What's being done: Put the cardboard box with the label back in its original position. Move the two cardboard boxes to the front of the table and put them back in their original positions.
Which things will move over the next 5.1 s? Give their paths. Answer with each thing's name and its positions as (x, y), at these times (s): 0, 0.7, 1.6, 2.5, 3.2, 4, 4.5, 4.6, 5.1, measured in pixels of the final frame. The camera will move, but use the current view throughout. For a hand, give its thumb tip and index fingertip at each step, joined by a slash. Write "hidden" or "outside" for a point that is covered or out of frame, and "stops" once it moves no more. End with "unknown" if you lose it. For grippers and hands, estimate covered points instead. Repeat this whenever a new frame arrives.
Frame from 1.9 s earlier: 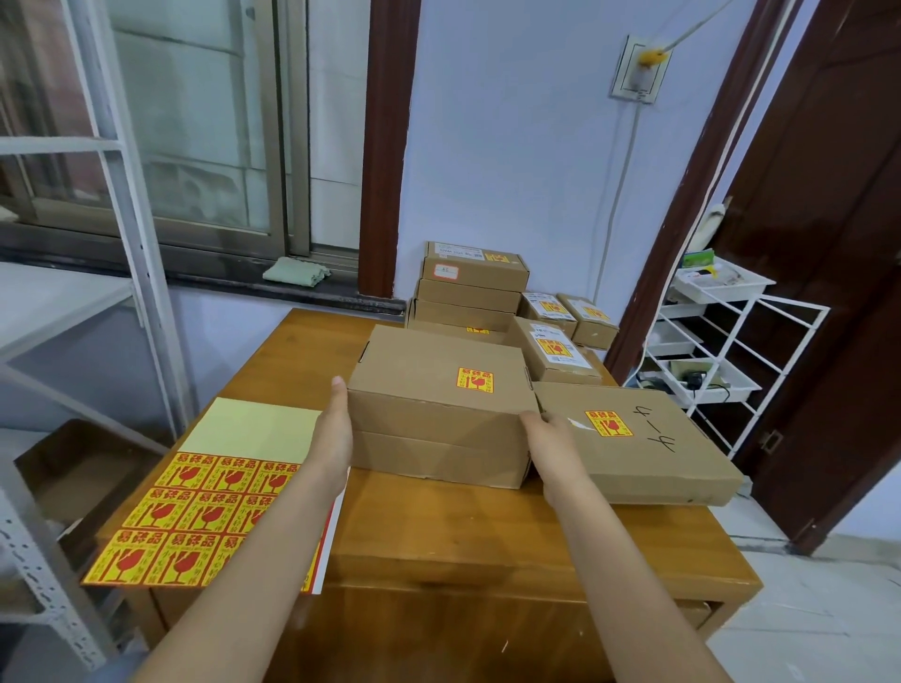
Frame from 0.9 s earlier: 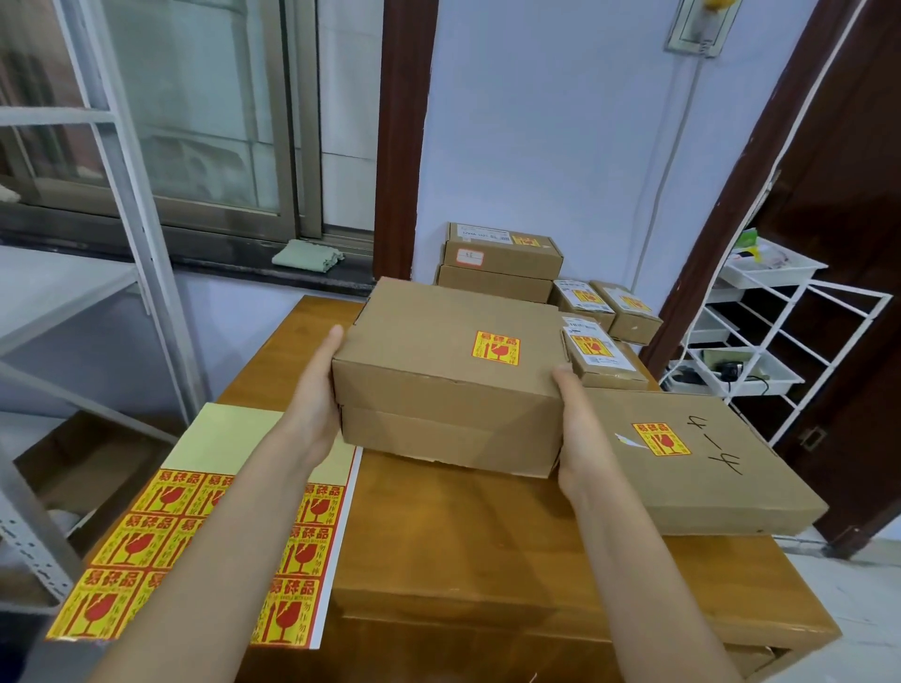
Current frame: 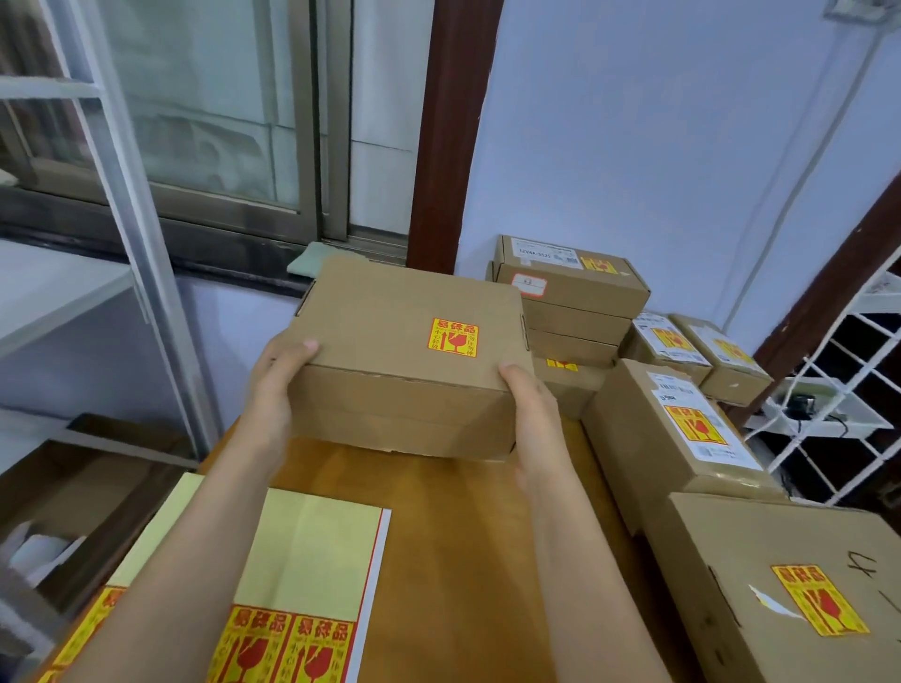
stack of two flat cardboard boxes: (405, 355) (358, 352) (380, 321) (381, 322) (383, 324) (395, 341) stops
flat cardboard box marked 4-4: (795, 599) (795, 599) (795, 599) (795, 599) (795, 599) (783, 605) (773, 601) (781, 593) (700, 471)
left hand: (316, 335)/(317, 332) (263, 328)/(268, 335) (287, 285)/(293, 296) (335, 346)/(292, 315) (341, 366)/(297, 337) (725, 564)/(688, 551) (740, 581)/(709, 557) (746, 574)/(717, 550) (628, 439)/(611, 412)
right hand: (505, 362)/(500, 361) (441, 350)/(436, 353) (452, 346)/(482, 349) (436, 373)/(459, 347) (446, 402)/(449, 386) (864, 519)/(835, 519) outside outside outside/(874, 498)

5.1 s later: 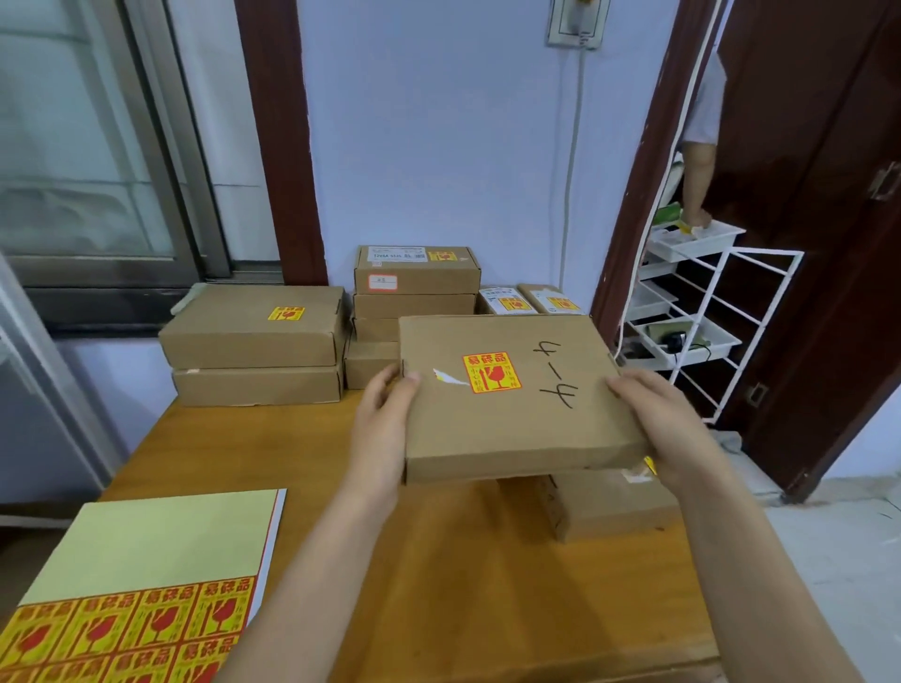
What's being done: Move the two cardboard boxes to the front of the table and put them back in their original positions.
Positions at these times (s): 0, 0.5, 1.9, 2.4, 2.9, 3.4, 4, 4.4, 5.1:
flat cardboard box marked 4-4: (518, 394) (377, 351) (263, 297) (264, 286) stops
tall cardboard box with white shipping label: (512, 378) (512, 378) (512, 378) (512, 378) (512, 378) (512, 378) (510, 389) (505, 388) (499, 391)
small cardboard box marked 1-2-3086: (608, 503) (608, 503) (608, 503) (608, 503) (608, 503) (608, 503) (603, 483) (589, 496) (568, 503)
left hand: (415, 372)/(413, 358) (289, 338)/(296, 327) (173, 284)/(169, 284) (196, 275)/(173, 273) (271, 321)/(263, 315) (460, 379)/(446, 389) (524, 371)/(486, 346) (479, 385)/(471, 353) (553, 380)/(470, 339)
right hand: (607, 375)/(597, 375) (447, 333)/(436, 323) (311, 308)/(317, 285) (312, 303)/(323, 299) (364, 313)/(354, 315) (572, 351)/(561, 360) (590, 448)/(633, 444) (584, 471)/(602, 435) (587, 458)/(649, 448)

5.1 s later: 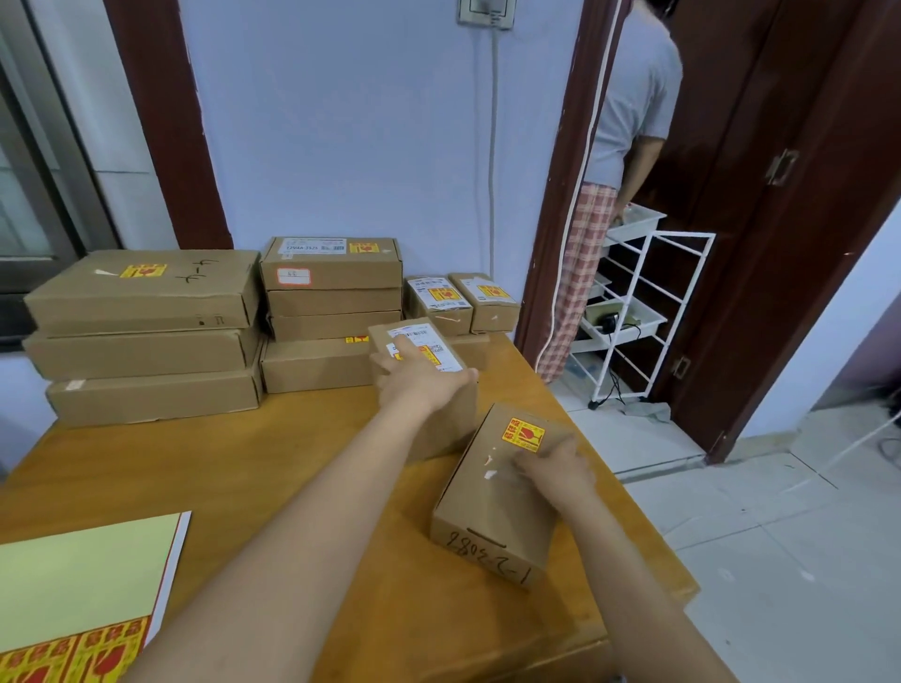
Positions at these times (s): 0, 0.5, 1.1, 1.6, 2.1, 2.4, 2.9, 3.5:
tall cardboard box with white shipping label: (427, 386) (398, 413) (374, 414) (331, 374) (149, 264) (60, 247) (72, 238) (61, 236)
small cardboard box marked 1-2-3086: (504, 491) (488, 483) (474, 474) (449, 431) (368, 332) (315, 302) (239, 269) (219, 272)
left hand: (477, 371)/(393, 334) (433, 422)/(386, 344) (369, 387)/(378, 414) (313, 345)/(324, 371) (112, 225)/(141, 249) (7, 205)/(53, 230) (1, 186)/(61, 216) (8, 246)/outside
right hand: (515, 446)/(575, 431) (482, 446)/(502, 429) (482, 447)/(492, 417) (459, 413)/(481, 383) (373, 306)/(371, 314) (332, 281)/(320, 287) (246, 225)/(257, 241) (259, 246)/(243, 252)

